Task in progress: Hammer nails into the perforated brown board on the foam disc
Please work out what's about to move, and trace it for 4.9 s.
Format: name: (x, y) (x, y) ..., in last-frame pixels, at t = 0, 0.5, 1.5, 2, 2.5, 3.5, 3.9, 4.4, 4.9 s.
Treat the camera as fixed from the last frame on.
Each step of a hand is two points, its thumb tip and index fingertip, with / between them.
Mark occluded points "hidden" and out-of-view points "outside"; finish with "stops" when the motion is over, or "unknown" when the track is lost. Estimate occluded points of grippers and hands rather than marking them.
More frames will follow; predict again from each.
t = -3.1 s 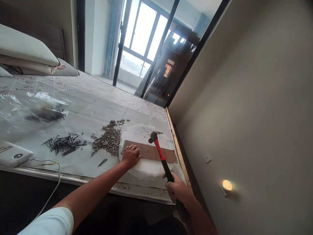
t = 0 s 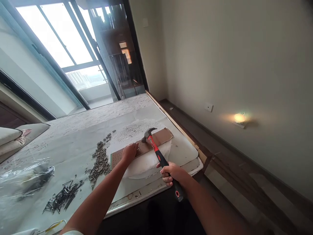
red and black claw hammer: (161, 159) (160, 158) (161, 159) (159, 160) (155, 158) (152, 170) (161, 164) (166, 158) (168, 158)
dark metal nail: (137, 145) (138, 144) (141, 146) (140, 147) (142, 149) (142, 149) (142, 149) (142, 149) hidden
dark metal nail: hidden hidden hidden hidden hidden (103, 196) (104, 189) (117, 160) (140, 144)
left hand: (137, 144)/(136, 150) (138, 143)/(136, 150) (141, 146)/(139, 150) (140, 147)/(137, 151) (124, 162)/(121, 157) (105, 192)/(105, 193) (103, 190)/(104, 190) (118, 155)/(120, 164) (140, 142)/(138, 149)
right hand: (162, 172)/(157, 166) (162, 172)/(158, 166) (161, 173)/(157, 167) (160, 175)/(156, 168) (160, 184)/(156, 173) (153, 185)/(151, 180) (162, 178)/(156, 171) (165, 173)/(161, 166) (168, 171)/(163, 166)

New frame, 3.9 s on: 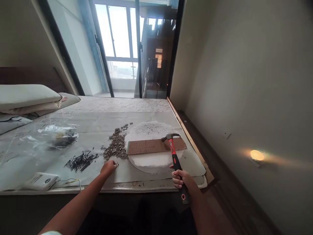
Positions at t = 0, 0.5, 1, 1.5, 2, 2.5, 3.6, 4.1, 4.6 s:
red and black claw hammer: (176, 163) (182, 159) (184, 159) (182, 159) (182, 159) (179, 161) (165, 160) (168, 158) (169, 157)
dark metal nail: (117, 164) (138, 145) (156, 140) (156, 140) (157, 142) (157, 142) (155, 146) stops
left hand: (115, 165)/(115, 166) (141, 142)/(138, 149) (157, 138)/(153, 144) (158, 138)/(153, 144) (159, 141)/(154, 146) (159, 141)/(155, 146) (146, 152)/(144, 148) stops
right hand: (174, 173)/(169, 167) (180, 170)/(175, 164) (183, 169)/(178, 164) (181, 169)/(176, 163) (181, 170)/(176, 164) (177, 172)/(173, 166) (171, 180)/(168, 171) (172, 179)/(168, 170) (173, 177)/(170, 171)

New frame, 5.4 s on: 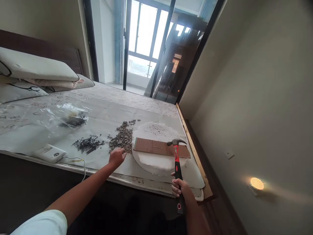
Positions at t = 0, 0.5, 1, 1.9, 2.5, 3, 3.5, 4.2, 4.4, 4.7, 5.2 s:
red and black claw hammer: (178, 169) (185, 171) (190, 170) (190, 169) (188, 170) (181, 165) (183, 164) (181, 161) (181, 161) (177, 163) (176, 163)
dark metal nail: (125, 153) (127, 150) (142, 147) (166, 141) (165, 144) (162, 142) (163, 146) stops
right hand: (174, 180)/(172, 174) (182, 182)/(177, 174) (187, 180)/(183, 173) (187, 179)/(183, 174) (185, 179)/(181, 173) (179, 179)/(175, 175) (185, 183)/(180, 175) (183, 180)/(179, 171) (182, 180)/(178, 171) (180, 181)/(176, 174) (179, 181)/(175, 173)

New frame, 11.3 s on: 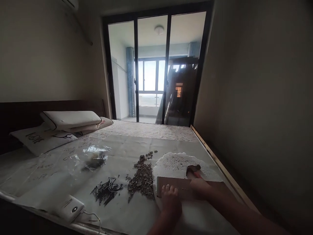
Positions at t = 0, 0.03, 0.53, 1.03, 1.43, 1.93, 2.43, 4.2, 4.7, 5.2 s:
dark metal nail: hidden hidden hidden hidden (188, 174) (189, 198) (193, 203) (190, 201) (188, 199) (187, 199)
left hand: (176, 196)/(177, 192) (176, 196)/(177, 192) (177, 186)/(178, 186) (178, 186)/(179, 186) (184, 193)/(183, 188) (189, 200)/(189, 209) (193, 206)/(194, 215) (188, 204)/(190, 206) (187, 202)/(189, 204) (185, 203)/(188, 204)

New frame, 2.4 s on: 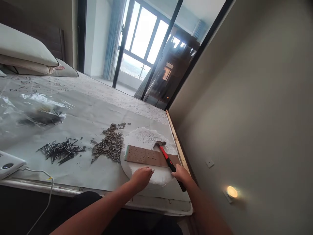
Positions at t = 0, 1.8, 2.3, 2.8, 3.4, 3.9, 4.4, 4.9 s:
dark metal nail: (153, 170) (150, 169) (149, 167) (148, 167) (149, 163) hidden hidden hidden
left hand: (152, 172)/(150, 178) (148, 171)/(149, 172) (147, 170)/(148, 171) (145, 170)/(147, 171) (147, 164)/(148, 168) (148, 163)/(147, 168) (149, 161)/(148, 166) (149, 154)/(150, 160)
right hand: (173, 172)/(174, 169) (154, 162)/(154, 158) (153, 161)/(153, 157) (151, 160)/(152, 157) (154, 161)/(154, 159) (158, 157)/(157, 156) (157, 154)/(157, 153) (155, 154)/(155, 155)

